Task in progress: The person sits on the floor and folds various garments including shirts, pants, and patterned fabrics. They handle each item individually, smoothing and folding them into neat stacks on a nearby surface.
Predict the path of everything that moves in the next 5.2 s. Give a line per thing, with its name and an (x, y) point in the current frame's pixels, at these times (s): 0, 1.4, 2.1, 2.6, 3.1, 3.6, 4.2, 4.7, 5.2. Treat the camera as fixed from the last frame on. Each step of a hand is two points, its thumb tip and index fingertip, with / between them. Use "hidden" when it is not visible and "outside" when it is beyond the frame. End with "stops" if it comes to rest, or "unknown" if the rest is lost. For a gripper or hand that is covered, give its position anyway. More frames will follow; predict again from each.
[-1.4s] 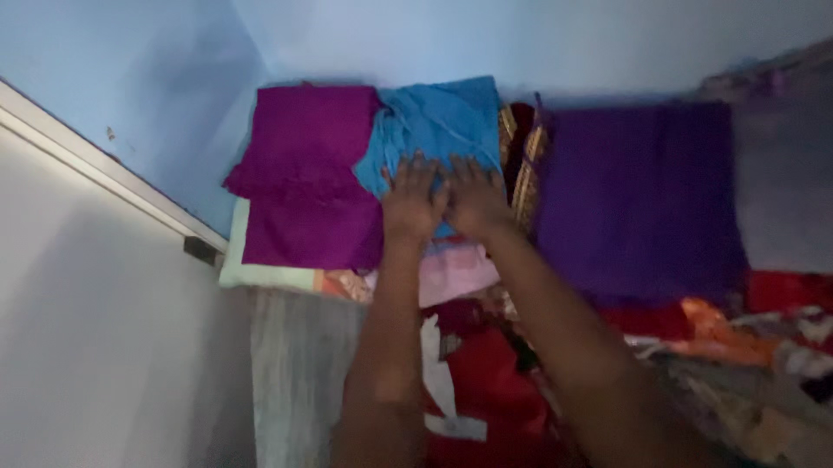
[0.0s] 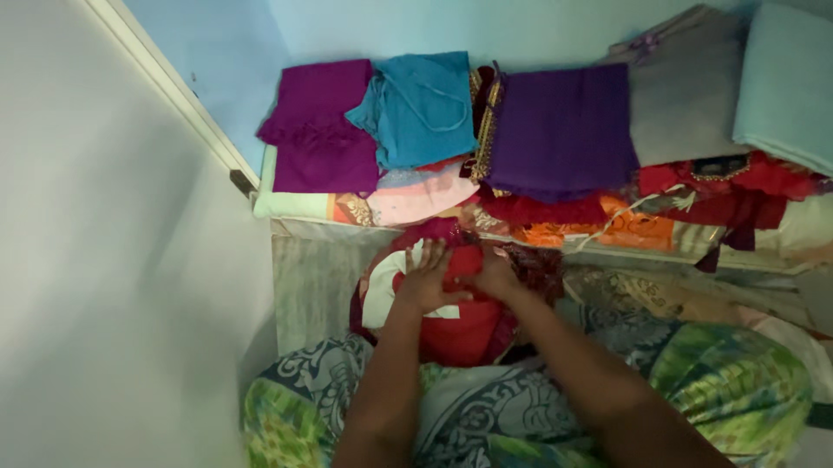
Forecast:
red shirt with white trim: (449, 302) (506, 206) (424, 148) (494, 230) (558, 167) (547, 272) (509, 79) (487, 137) (485, 126)
left hand: (470, 298)/(446, 245) (448, 123)/(457, 98) (348, 63)/(324, 59) (475, 239)/(480, 200) (492, 282)/(487, 271) (513, 307)/(510, 293) (476, 97)/(439, 56) (488, 156)/(480, 134) (457, 227)/(448, 201)
right hand: (458, 283)/(475, 235) (502, 167)/(498, 139) (513, 180)/(510, 165) (457, 295)/(442, 250) (554, 156)/(542, 132) (507, 325)/(492, 257) (510, 59)/(511, 31) (493, 154)/(495, 138) (489, 177)/(506, 147)

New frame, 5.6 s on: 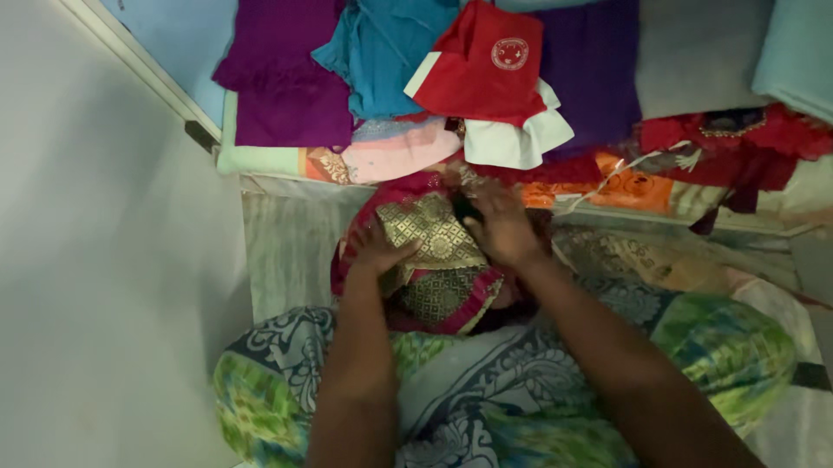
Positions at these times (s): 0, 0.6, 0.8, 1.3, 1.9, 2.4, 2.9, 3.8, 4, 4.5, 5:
magenta blouse with gold brocade: (429, 254) (389, 253) (378, 259) (386, 256) (399, 243) (472, 232) (510, 194) (454, 235) (489, 187) outside (577, 46)
left hand: (419, 244)/(373, 212) (405, 235)/(380, 214) (382, 250)/(381, 239) (362, 227)/(365, 209) (351, 206)/(366, 184) (407, 229)/(403, 201) (409, 233)/(391, 206) (412, 231)/(413, 219) (437, 223)/(430, 186) (556, 65)/outside (570, 81)/(560, 56)
right hand: (469, 224)/(477, 184) (384, 301)/(390, 274) (384, 318)/(381, 294) (465, 211)/(443, 202) (444, 261)/(450, 166) (523, 162)/(525, 147) (551, 138)/(570, 121) (460, 225)/(463, 191) (509, 189)/(507, 187) (634, 21)/outside (569, 87)/(581, 64)

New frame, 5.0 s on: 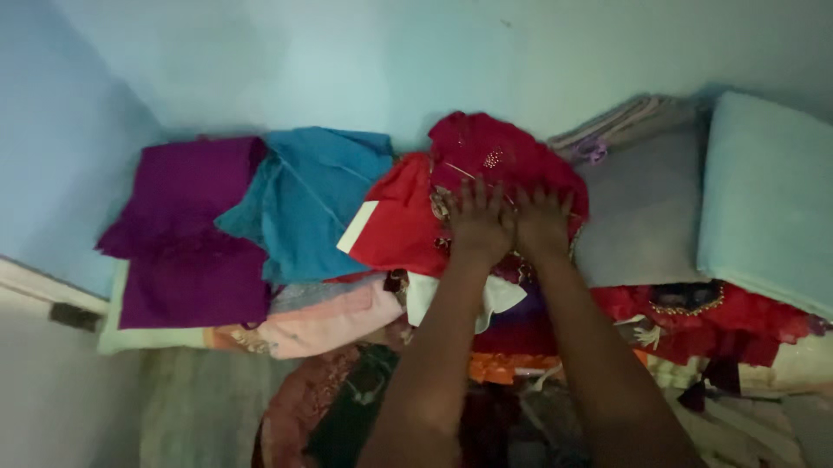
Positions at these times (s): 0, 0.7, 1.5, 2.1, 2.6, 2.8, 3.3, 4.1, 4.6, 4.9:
dark green printed shirt: (354, 403) (354, 403) (387, 398) (384, 376) (356, 386) (337, 374) (352, 409) (431, 350) (392, 163) (376, 161)
left hand: (508, 207)/(497, 180) (346, 354)/(328, 321) (403, 364)/(396, 344) (336, 330)/(325, 326) (297, 329)/(281, 322) (256, 338)/(247, 332) (262, 338)/(251, 342) (404, 378)/(390, 328) (350, 183)/(318, 127) (399, 198)/(384, 168)
right hand: (510, 208)/(521, 184) (494, 321)/(526, 279) (440, 385)/(443, 361) (416, 342)/(426, 319) (430, 352)/(422, 337) (451, 339)/(438, 322) (438, 319)/(447, 316) (463, 325)/(453, 309) (434, 144)/(443, 121) (402, 186)/(418, 156)

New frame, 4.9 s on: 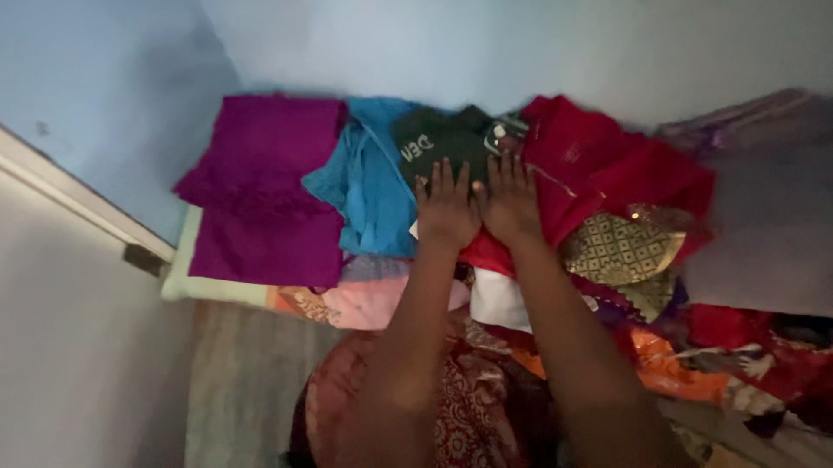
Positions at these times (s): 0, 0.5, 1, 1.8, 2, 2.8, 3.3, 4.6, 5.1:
dark green printed shirt: (456, 156) (456, 194) (455, 166) stops
red and cream paisley fabric: (471, 416) (471, 416) (471, 416) (408, 436) (406, 445) outside (438, 446) (659, 226) (648, 230)
left hand: (474, 197)/(462, 163) (466, 264)/(459, 228) (390, 360)/(367, 324) (378, 352)/(373, 324) (368, 343)/(366, 316) (377, 362)/(363, 317) (371, 340)/(355, 309) (635, 228)/(630, 186) (613, 240)/(610, 205)
right hand: (477, 184)/(495, 155) (482, 233)/(494, 204) (454, 361)/(467, 318) (423, 389)/(435, 381) (423, 397)/(425, 360) (539, 408)/(534, 315) (512, 414)/(506, 324) (636, 221)/(662, 191) (625, 228)/(647, 198)

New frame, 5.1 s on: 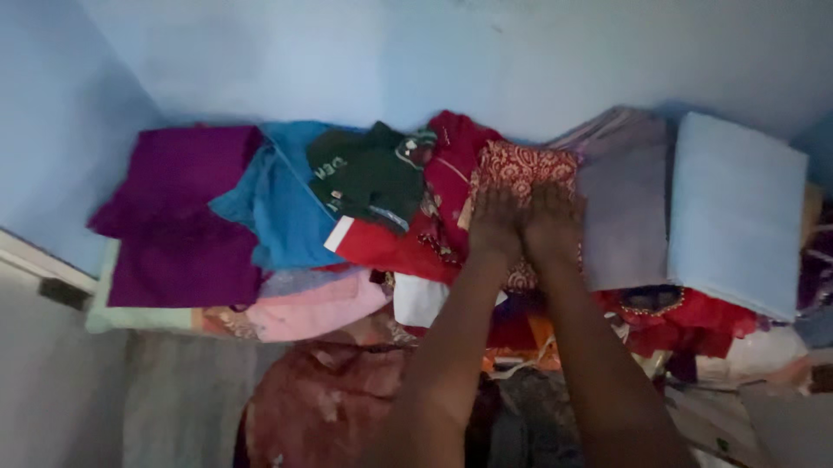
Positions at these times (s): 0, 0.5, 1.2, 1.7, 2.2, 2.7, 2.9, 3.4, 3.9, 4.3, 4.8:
peach satin garment: (338, 406) (338, 406) (346, 414) (356, 418) (346, 411) (339, 398) (344, 392) (336, 423) outside (358, 422) (365, 410)
left hand: (517, 224)/(512, 193) (464, 339)/(466, 298) (347, 404)/(336, 356) (362, 421)/(372, 355) (318, 399)/(320, 368) (302, 364)/(300, 341) (326, 395)/(324, 374) (271, 316)/(268, 293) (214, 360)/(203, 320) (290, 335)/(283, 297) (323, 459)/(322, 439)
right hand: (524, 212)/(540, 185) (473, 296)/(499, 261) (380, 401)/(403, 354) (421, 451)/(416, 421) (395, 428)/(415, 368) (401, 418)/(399, 404) (416, 387)/(408, 346) (441, 316)/(429, 270) (532, 316)/(531, 256) (415, 310)/(405, 272) (430, 460)/(400, 424)

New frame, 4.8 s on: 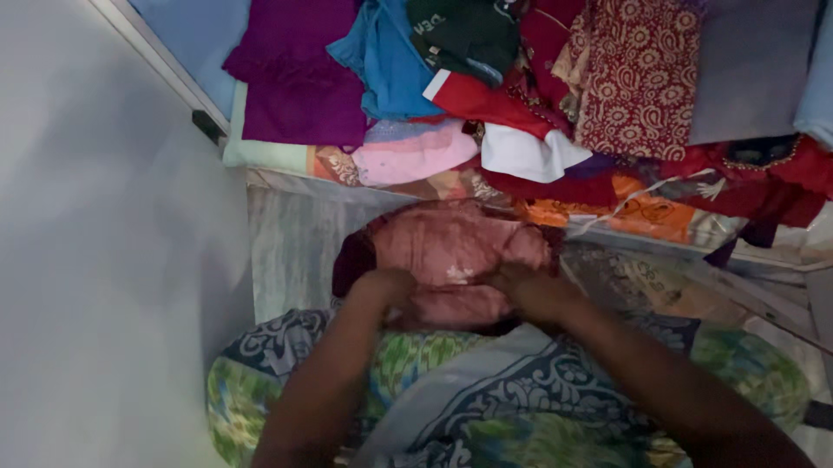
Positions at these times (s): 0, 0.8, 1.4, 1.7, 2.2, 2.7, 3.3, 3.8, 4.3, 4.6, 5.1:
peach satin garment: (453, 263) (457, 257) (516, 280) (518, 223) (463, 254) (446, 110) (437, 75) (442, 64) (436, 57) stops
left hand: (408, 308)/(404, 296) (450, 250)/(442, 223) (515, 302)/(534, 265) (479, 249)/(399, 192) (427, 244)/(442, 231) (386, 32)/(402, 36) (453, 83)/(426, 54) (430, 126)/(418, 103) (422, 232)/(393, 214) (454, 261)/(435, 218) (427, 233)/(408, 222)
right hand: (507, 309)/(481, 280) (490, 261)/(483, 192) (522, 301)/(518, 257) (542, 203)/(540, 182) (482, 199)/(473, 187) (479, 116)/(490, 80) (476, 79)/(487, 35) (497, 84)/(510, 57) (494, 227)/(489, 220) (482, 314)/(468, 267) (436, 341)/(414, 318)

